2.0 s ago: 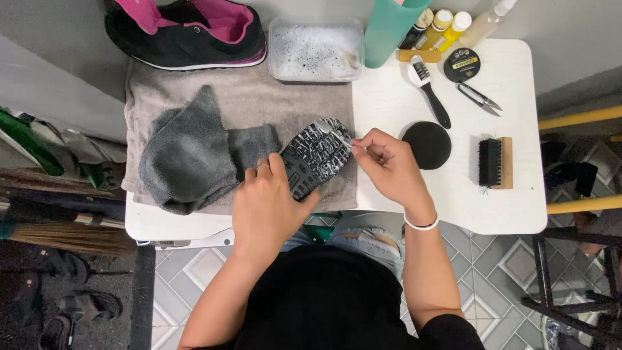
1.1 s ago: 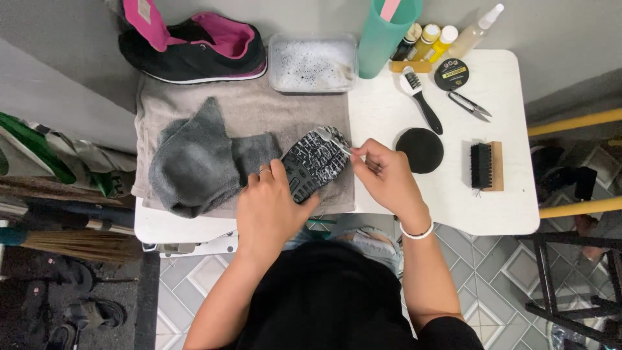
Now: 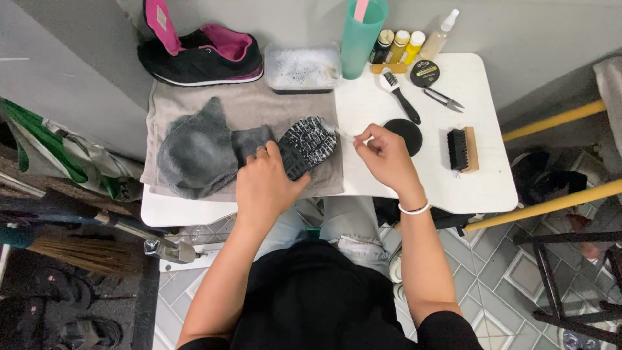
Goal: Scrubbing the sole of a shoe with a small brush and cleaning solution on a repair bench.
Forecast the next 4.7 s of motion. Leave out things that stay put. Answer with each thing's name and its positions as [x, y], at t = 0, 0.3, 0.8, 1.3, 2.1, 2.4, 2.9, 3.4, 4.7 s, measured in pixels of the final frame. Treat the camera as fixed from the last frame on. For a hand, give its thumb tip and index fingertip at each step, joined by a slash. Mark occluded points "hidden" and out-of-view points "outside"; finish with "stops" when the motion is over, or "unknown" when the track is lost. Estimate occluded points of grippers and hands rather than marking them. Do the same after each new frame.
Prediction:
white toothbrush: [354, 140] [343, 138] [354, 145] [347, 93] [354, 130] [345, 133] [352, 141] [349, 145] [361, 151]
sneaker with black treaded sole: [299, 153] [299, 152] [299, 149] [298, 146] [297, 145] [295, 142] stops
left hand: [311, 175]/[274, 163] [312, 177]/[274, 163] [313, 172]/[273, 162] [311, 172]/[271, 155] [305, 172]/[268, 149] [306, 168]/[268, 148] stops
right hand: [361, 147]/[359, 145] [348, 143]/[348, 145] [359, 152]/[356, 151] [349, 101]/[347, 97] [357, 138]/[356, 132] [348, 140]/[345, 138] [356, 150]/[354, 152] [353, 154]/[351, 158] [364, 156]/[363, 156]

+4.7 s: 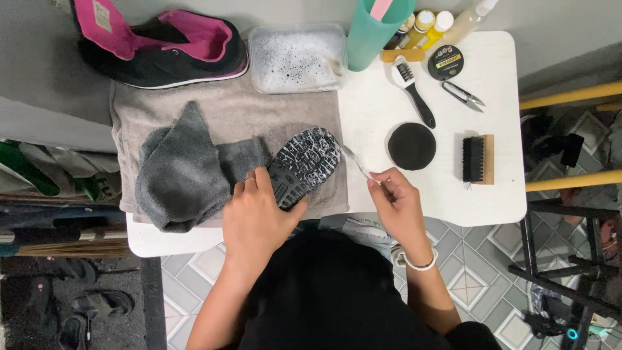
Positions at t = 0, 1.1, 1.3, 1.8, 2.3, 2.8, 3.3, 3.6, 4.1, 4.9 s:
white toothbrush: [369, 176] [375, 189] [367, 147] [333, 115] [342, 136] [350, 180] [359, 195] [352, 197] [344, 198] [302, 101]
right hand: [373, 183]/[372, 183] [384, 195]/[376, 194] [374, 152]/[368, 150] [338, 123]/[336, 124] [348, 143]/[344, 138] [357, 188]/[355, 192] [363, 205]/[361, 208] [354, 206]/[355, 210] [351, 206]/[348, 209] [308, 110]/[308, 104]

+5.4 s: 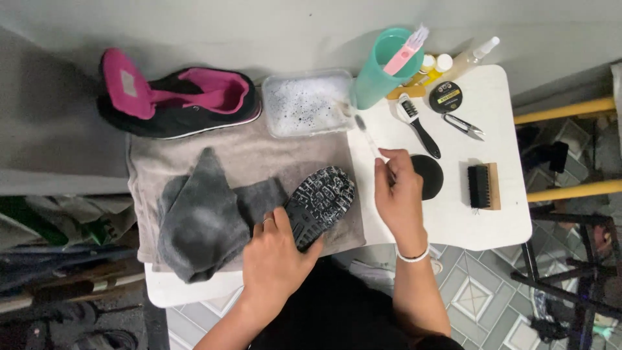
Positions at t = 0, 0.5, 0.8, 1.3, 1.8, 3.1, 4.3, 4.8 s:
white toothbrush: [377, 154] [359, 162] [334, 160] [390, 145] [370, 190] [342, 217] [338, 226] [345, 222]
left hand: [322, 237]/[281, 219] [325, 237]/[282, 221] [326, 239]/[284, 224] [329, 241]/[287, 229] [329, 242]/[284, 226] [329, 245]/[287, 232] [331, 244]/[287, 224] [333, 245]/[286, 225]
right hand: [380, 162]/[379, 159] [362, 171]/[361, 169] [338, 166]/[338, 166] [396, 154]/[392, 150] [373, 199]/[370, 194] [346, 225]/[346, 229] [343, 235]/[340, 236] [350, 229]/[346, 230]

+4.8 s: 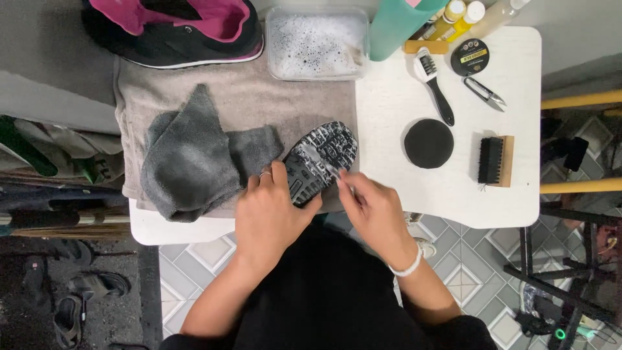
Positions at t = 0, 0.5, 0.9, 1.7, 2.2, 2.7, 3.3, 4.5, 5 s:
white toothbrush: [338, 174] [359, 199] [358, 189] [360, 198] [348, 166] [344, 167] [358, 179] [373, 181] [380, 178]
right hand: [343, 181]/[338, 183] [363, 210]/[360, 213] [364, 198]/[364, 203] [365, 209]/[363, 209] [352, 175]/[349, 179] [348, 176]/[343, 179] [363, 184]/[360, 188] [375, 190]/[374, 195] [383, 192]/[385, 197]

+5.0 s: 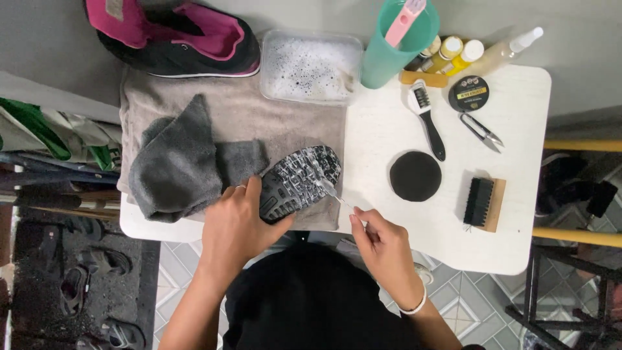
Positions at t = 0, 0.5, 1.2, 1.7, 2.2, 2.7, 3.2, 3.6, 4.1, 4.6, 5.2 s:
white toothbrush: [352, 207] [354, 207] [347, 183] [344, 172] [341, 172] [341, 176] [338, 186] [325, 188] [325, 184] [322, 181] [308, 192]
right hand: [353, 222]/[354, 227] [357, 213]/[355, 221] [347, 187]/[344, 196] [347, 178]/[345, 182] [345, 178]/[342, 182] [343, 180]/[340, 184] [338, 193]/[336, 199] [325, 196]/[323, 203] [325, 191]/[323, 198] [326, 188]/[322, 194] [309, 198]/[308, 207]

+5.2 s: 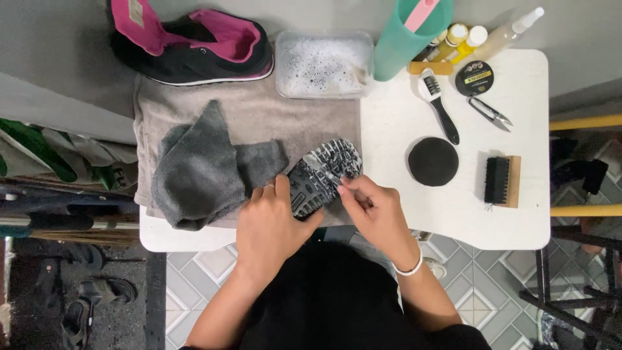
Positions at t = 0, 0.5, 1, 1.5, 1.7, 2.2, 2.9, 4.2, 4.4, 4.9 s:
white toothbrush: [339, 182] [342, 185] [375, 164] [358, 186] [354, 191] [371, 181] [351, 210] [367, 203] [362, 208] [366, 198]
right hand: [341, 187]/[340, 197] [346, 195]/[346, 199] [380, 169]/[378, 172] [359, 195]/[358, 200] [356, 199]/[357, 206] [374, 187]/[373, 197] [352, 216]/[353, 224] [371, 208]/[371, 216] [365, 213]/[367, 222] [372, 207]/[370, 210]

